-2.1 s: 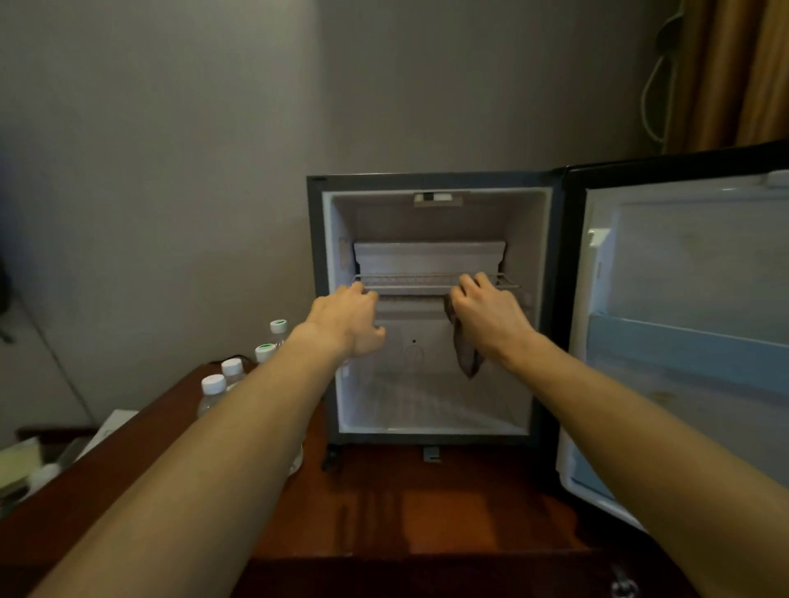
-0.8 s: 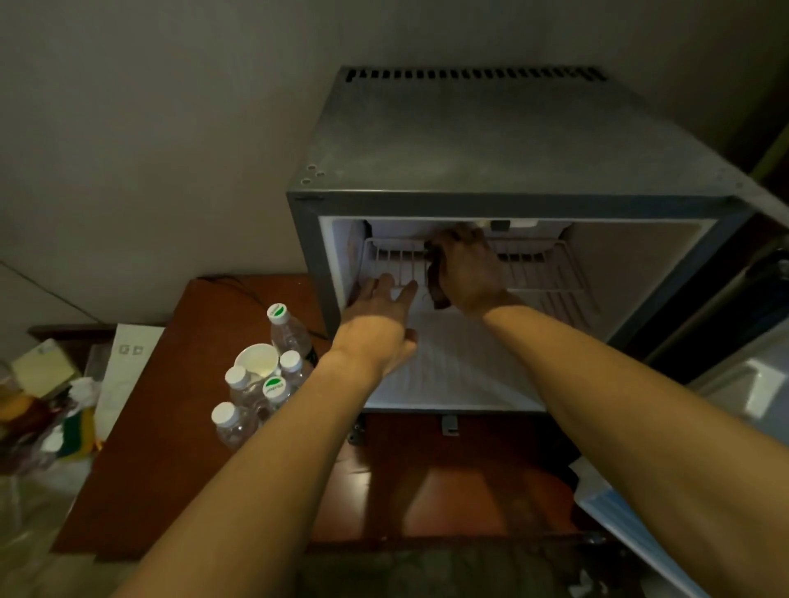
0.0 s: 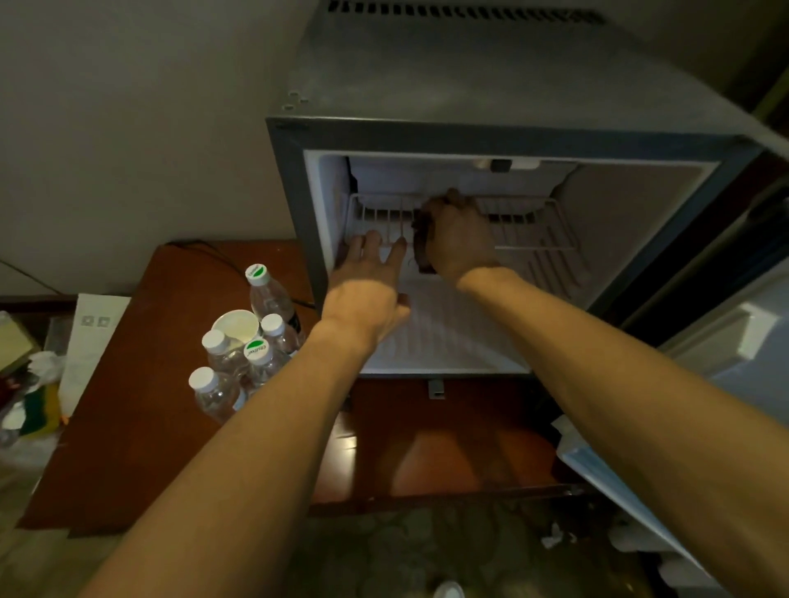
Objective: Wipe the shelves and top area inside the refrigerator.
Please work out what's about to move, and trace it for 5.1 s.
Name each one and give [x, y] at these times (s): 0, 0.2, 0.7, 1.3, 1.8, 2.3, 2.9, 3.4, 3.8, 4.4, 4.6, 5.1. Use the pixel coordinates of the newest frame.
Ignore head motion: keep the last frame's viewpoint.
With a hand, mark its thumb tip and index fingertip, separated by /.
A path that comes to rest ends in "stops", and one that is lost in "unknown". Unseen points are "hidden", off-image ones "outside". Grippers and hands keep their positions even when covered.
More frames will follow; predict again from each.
brown cleaning cloth: [424, 239] [425, 243] [422, 236] [420, 227] [409, 230] [391, 235] [373, 235] [388, 233] [417, 229] [415, 221] [415, 230] [432, 225]
left hand: [404, 295]/[399, 237] [405, 295]/[399, 237] [406, 298]/[401, 235] [404, 296]/[400, 234] [412, 304]/[397, 241] [405, 319]/[392, 275] [386, 312]/[371, 290] [385, 301]/[372, 254] [389, 294]/[381, 235] [395, 287]/[390, 233] stops
right hand: [426, 224]/[430, 216] [424, 238]/[428, 227] [422, 222]/[426, 217] [422, 215]/[424, 205] [407, 225]/[408, 216] [388, 218]/[382, 209] [371, 240]/[362, 224] [386, 237]/[379, 228] [426, 204]/[416, 199] [426, 202]/[419, 198] [426, 216]/[418, 207] [442, 210]/[437, 202]

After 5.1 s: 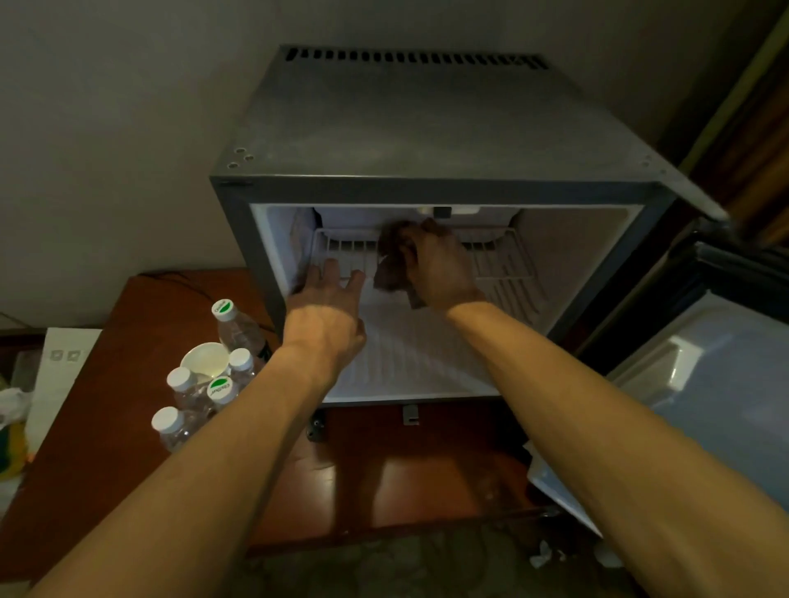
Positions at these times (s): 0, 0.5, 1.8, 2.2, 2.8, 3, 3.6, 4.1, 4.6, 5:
brown cleaning cloth: [394, 258] [412, 267] [404, 258] [406, 255] [415, 245] [418, 241] [415, 236] stops
left hand: [361, 315]/[357, 265] [388, 312]/[390, 265] [391, 323]/[390, 268] stops
right hand: [404, 244]/[399, 236] [421, 261]/[424, 252] [403, 277]/[407, 249] [413, 271]/[415, 233] [423, 254]/[423, 254] [434, 249]/[425, 254] [436, 240]/[430, 250] [438, 246]/[430, 255] [437, 242]/[431, 249] [433, 244]/[427, 257]

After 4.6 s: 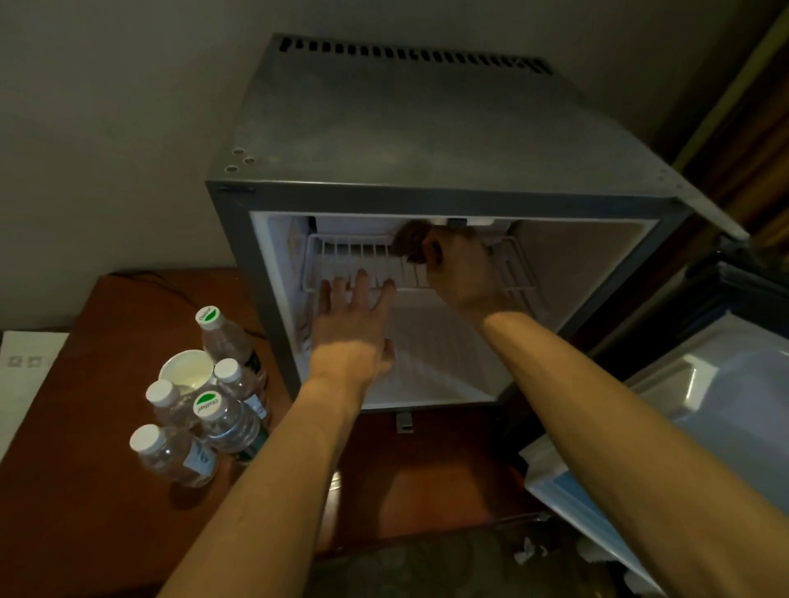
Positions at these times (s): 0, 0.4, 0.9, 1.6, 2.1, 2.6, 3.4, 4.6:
brown cleaning cloth: [414, 242] [413, 243] [412, 243] [417, 257] [420, 251] [436, 244] [434, 243] [442, 264]
right hand: [437, 249]/[430, 256] [434, 251]/[426, 264] [436, 254]/[430, 262] [441, 265]/[437, 277] [443, 254]/[441, 265] [460, 256]/[456, 260] [451, 251]/[455, 260] [465, 277]/[459, 279]

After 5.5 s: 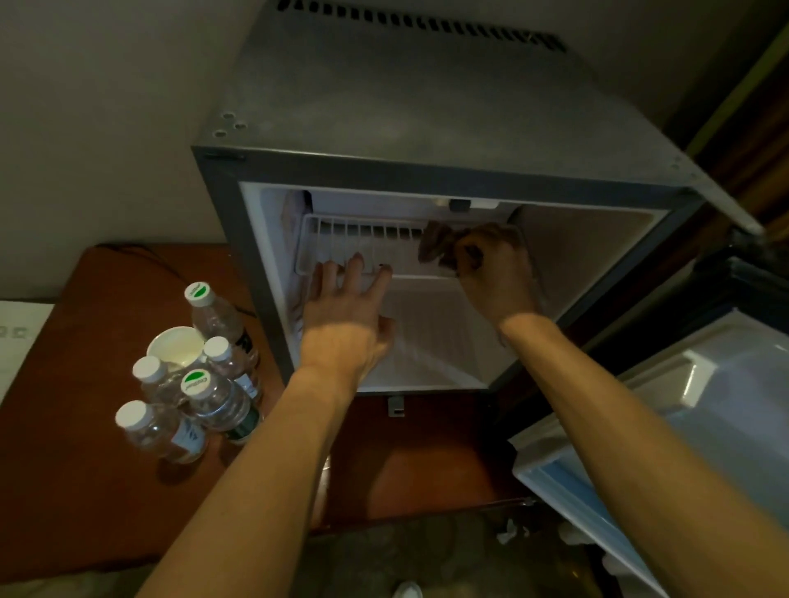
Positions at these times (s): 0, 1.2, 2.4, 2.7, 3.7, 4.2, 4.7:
brown cleaning cloth: [441, 245] [446, 251] [457, 245] [453, 236] [442, 240] [393, 227] [442, 223]
right hand: [470, 255]/[460, 263] [474, 261]/[465, 265] [483, 258]/[475, 264] [479, 246]/[470, 256] [454, 237]/[450, 239] [402, 227]/[407, 227] [441, 224]/[455, 224]

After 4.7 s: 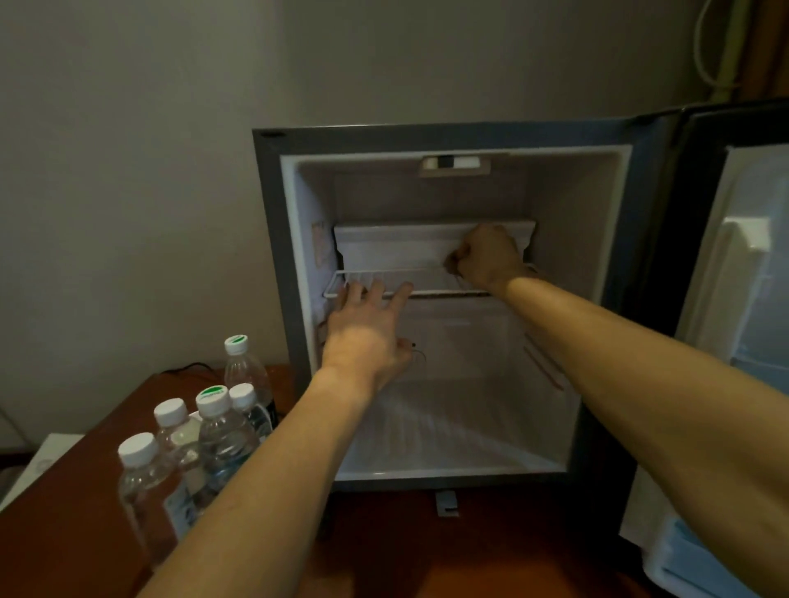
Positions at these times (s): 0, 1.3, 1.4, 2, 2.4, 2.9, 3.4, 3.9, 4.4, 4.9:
brown cleaning cloth: [456, 263] [451, 264] [439, 258] [371, 237] [491, 237] [332, 240] [451, 237] [452, 238] [363, 221] [454, 210]
right hand: [455, 261]/[469, 264] [460, 272]/[467, 267] [455, 253]/[453, 253] [385, 245]/[369, 220] [507, 234]/[496, 212] [342, 243]/[336, 228] [468, 234]/[463, 229] [466, 231]/[463, 223] [373, 225]/[375, 212] [464, 212]/[470, 201]

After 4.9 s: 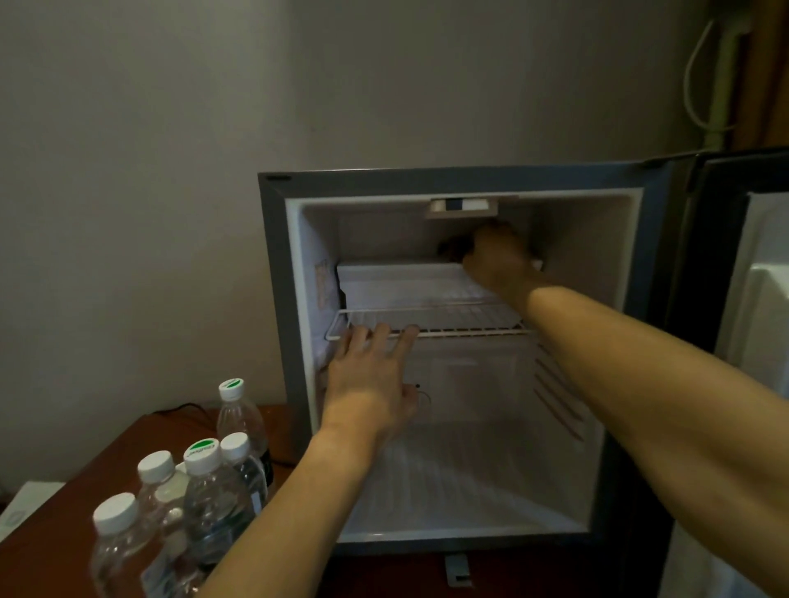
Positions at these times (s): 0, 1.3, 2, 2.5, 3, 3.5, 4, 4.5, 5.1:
brown cleaning cloth: [459, 248] [472, 242] [406, 247] [490, 252] [492, 305] [436, 410] [406, 498] [398, 448] [368, 463]
left hand: [415, 374]/[413, 310] [415, 373]/[412, 308] [416, 373]/[414, 309] [414, 373]/[416, 309] [385, 403]/[406, 331] [345, 534]/[359, 477] [328, 539]/[344, 514] [333, 524]/[340, 508] [294, 427]/[323, 396]
right hand: [469, 251]/[475, 239] [490, 242]/[483, 237] [428, 245]/[421, 238] [511, 249]/[511, 245] [505, 308]/[502, 296] [451, 405]/[451, 394] [397, 501]/[410, 476] [392, 455]/[399, 439] [374, 465]/[365, 450]

